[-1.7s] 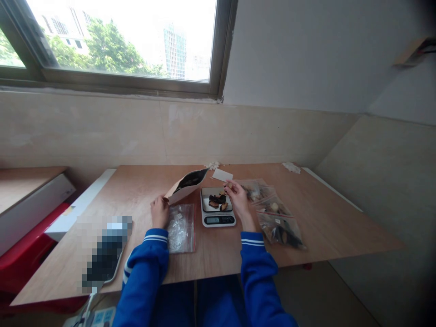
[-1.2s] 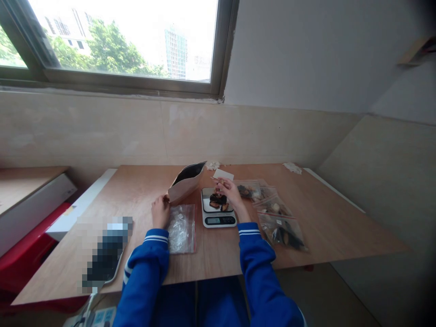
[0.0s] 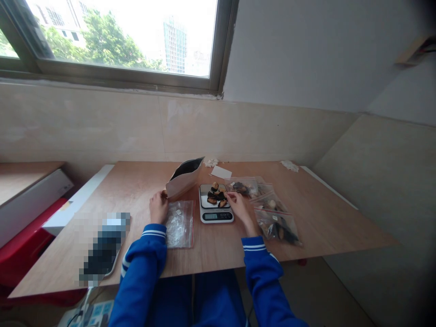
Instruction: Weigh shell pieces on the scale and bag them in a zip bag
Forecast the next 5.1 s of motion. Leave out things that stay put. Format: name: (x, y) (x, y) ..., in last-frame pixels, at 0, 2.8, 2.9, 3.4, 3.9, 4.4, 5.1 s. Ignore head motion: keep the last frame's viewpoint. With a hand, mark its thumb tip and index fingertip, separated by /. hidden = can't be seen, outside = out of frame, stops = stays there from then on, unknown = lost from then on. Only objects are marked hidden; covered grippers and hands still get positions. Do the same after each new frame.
brown paper pouch: (184, 179) (183, 190) (182, 188) (183, 179) (183, 179) (183, 179) (178, 171)
tan oval shell piece: hidden hidden hidden hidden hidden (221, 187) (240, 215)
right hand: (228, 195)/(228, 195) (197, 191)/(190, 187) (205, 186)/(200, 179) (212, 186)/(205, 184) (217, 186)/(207, 183) (225, 184)/(219, 179) (240, 216)/(237, 206)

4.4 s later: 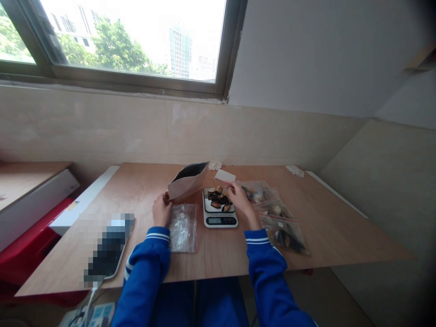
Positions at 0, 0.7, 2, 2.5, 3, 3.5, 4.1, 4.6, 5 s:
brown paper pouch: (187, 182) (182, 174) stops
clear zip bag with red seal: (183, 228) (183, 228) (205, 217) (190, 212) (193, 211) (195, 211) stops
tan oval shell piece: (225, 191) (244, 220) (251, 222) stops
left hand: (171, 201)/(169, 196) (172, 198)/(168, 194) (199, 219)/(197, 228) (189, 206)/(186, 217) (193, 205)/(191, 216) (195, 207)/(192, 218) (200, 209)/(199, 218) (194, 207)/(194, 218) (195, 208)/(196, 218)
right hand: (229, 188)/(223, 183) (244, 221)/(241, 211) (210, 221)/(208, 230) (226, 205)/(226, 195) (224, 205)/(225, 198) (225, 206)/(226, 202) (200, 195)/(202, 196) (208, 205)/(221, 189) (220, 201)/(221, 193)

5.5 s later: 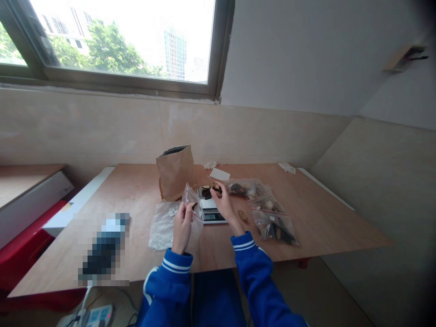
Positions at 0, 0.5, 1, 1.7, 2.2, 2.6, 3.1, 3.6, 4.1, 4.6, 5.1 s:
clear zip bag with red seal: (191, 207) (193, 204) (192, 209) (187, 213) (189, 211) (191, 213) (189, 209) (200, 212) stops
bunch of dark and tan shell pieces: (213, 192) (197, 207) (193, 216) (186, 219) (188, 220) (190, 226) (187, 219) (199, 228) (202, 242) hidden hidden
left hand: (190, 205)/(192, 214) (188, 204)/(190, 204) (186, 204)/(189, 200) (177, 205)/(184, 203) (180, 204)/(186, 207) (185, 204)/(189, 205) (180, 205)/(184, 207) (186, 204)/(183, 201) (179, 205)/(181, 205) stops
right hand: (212, 190)/(213, 183) (191, 209)/(194, 200) (196, 210)/(189, 202) (203, 193)/(203, 190) (204, 177)/(199, 181) (184, 195)/(185, 203) (191, 193)/(191, 187) (211, 204)/(202, 204) (219, 207)/(217, 208) (226, 203)/(220, 204) (222, 205)/(217, 206)

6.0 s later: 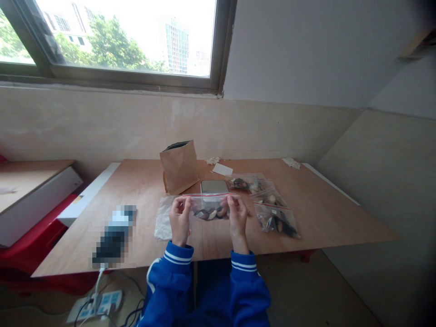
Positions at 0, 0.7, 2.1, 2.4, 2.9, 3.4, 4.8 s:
clear zip bag with red seal: (208, 207) (206, 210) (202, 213) (203, 213) (205, 213) (204, 211) (247, 187)
bunch of dark and tan shell pieces: (211, 213) (208, 215) (202, 219) (203, 218) (205, 217) (204, 216) (247, 190)
left hand: (190, 199)/(190, 201) (192, 199)/(191, 204) (195, 204)/(195, 204) (198, 205)/(198, 204) (203, 206)/(202, 205) (200, 204)/(199, 203) (172, 195)/(155, 187)
right hand: (229, 196)/(226, 199) (222, 198)/(220, 200) (209, 203)/(209, 203) (208, 203)/(208, 204) (206, 204)/(206, 206) (207, 201)/(206, 203) (257, 174)/(264, 173)

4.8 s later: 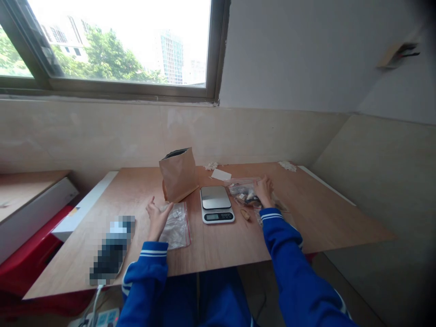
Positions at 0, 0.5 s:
left hand: (172, 203)/(154, 195) (173, 197)/(170, 193)
right hand: (256, 178)/(262, 177) (245, 215)/(236, 210)

